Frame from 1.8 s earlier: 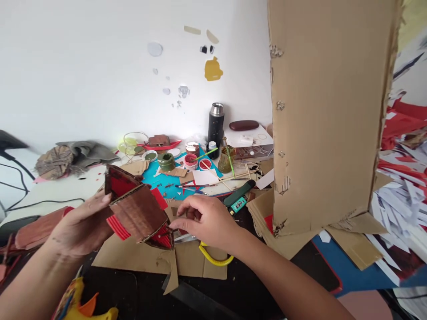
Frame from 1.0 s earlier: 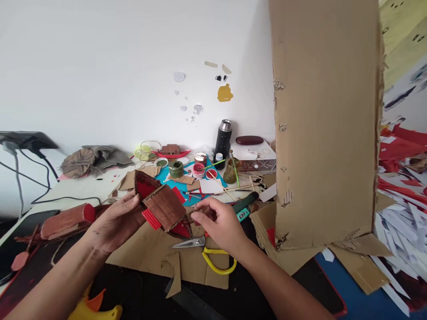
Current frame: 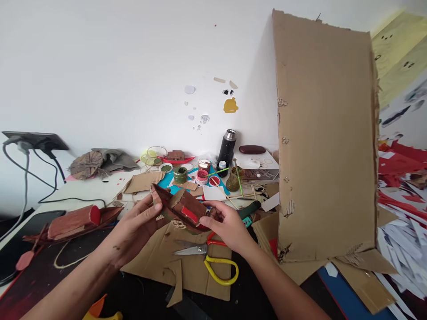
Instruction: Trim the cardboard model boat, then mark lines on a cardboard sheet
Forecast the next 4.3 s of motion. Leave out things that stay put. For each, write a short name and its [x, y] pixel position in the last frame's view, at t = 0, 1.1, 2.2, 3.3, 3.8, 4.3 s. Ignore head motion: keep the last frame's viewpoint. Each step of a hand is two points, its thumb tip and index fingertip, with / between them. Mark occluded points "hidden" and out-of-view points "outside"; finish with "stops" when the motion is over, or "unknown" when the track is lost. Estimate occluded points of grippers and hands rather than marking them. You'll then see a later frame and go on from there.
red and brown cardboard model boat with green hull: [182, 210] [126, 185] [149, 206] hidden [166, 243] [171, 252]
left hand: [164, 200]/[171, 193] [115, 190]/[115, 182] [151, 223]/[138, 204] unknown
right hand: [199, 219]/[199, 204] [210, 211]/[207, 213] [190, 227]/[190, 230] [197, 221]/[195, 225] [199, 225]/[198, 228] [190, 243]/[194, 239]

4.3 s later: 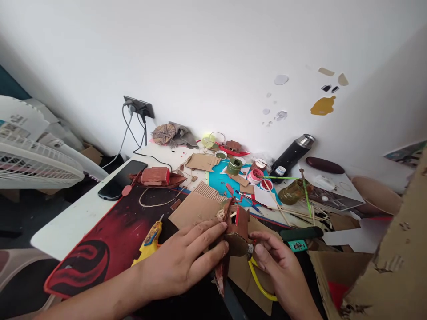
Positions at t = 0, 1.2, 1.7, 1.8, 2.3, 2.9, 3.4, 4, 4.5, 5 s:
red and brown cardboard model boat with green hull: [232, 238] [227, 232] [230, 199] [232, 200] [230, 191] [234, 188] [234, 200] [233, 235] [238, 245] [241, 245]
left hand: [210, 256]/[224, 244] [199, 245]/[217, 234] [214, 211]/[215, 189] [216, 210]/[216, 189] [206, 186]/[202, 183] [206, 182]/[204, 181] [208, 179]/[211, 174] [224, 197]/[219, 200] [232, 204]/[230, 208] [235, 206]/[232, 213]
right hand: [254, 240]/[247, 235] [248, 221]/[243, 220] [253, 205]/[247, 200] [253, 204]/[247, 200] [264, 204]/[254, 199] [274, 214]/[263, 207] [268, 230]/[259, 225] [253, 231]/[250, 209] [245, 252]/[249, 202] [239, 254]/[246, 204]

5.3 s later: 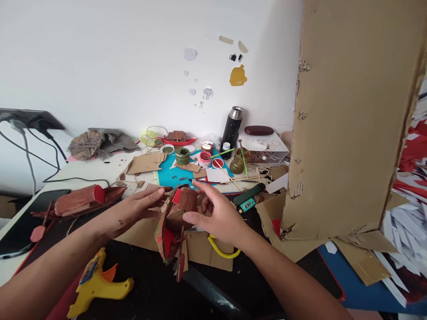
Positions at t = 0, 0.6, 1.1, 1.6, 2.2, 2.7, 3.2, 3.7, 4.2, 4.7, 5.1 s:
red and brown cardboard model boat with green hull: [175, 220] [175, 201] [136, 172] [88, 152] [94, 163] stops
left hand: [167, 191]/[173, 190] [162, 214]/[168, 197] [124, 188]/[134, 180] [74, 161]/[78, 158] [79, 163]/[80, 165] unknown
right hand: [180, 216]/[191, 182] [174, 202]/[184, 172] [182, 198]/[183, 180] [194, 212]/[190, 205] [193, 214]/[191, 213] [191, 216]/[188, 217] [191, 218]/[188, 220] [190, 211]/[187, 213] [201, 197]/[195, 200] [203, 196]/[197, 196] [207, 199]/[201, 201]

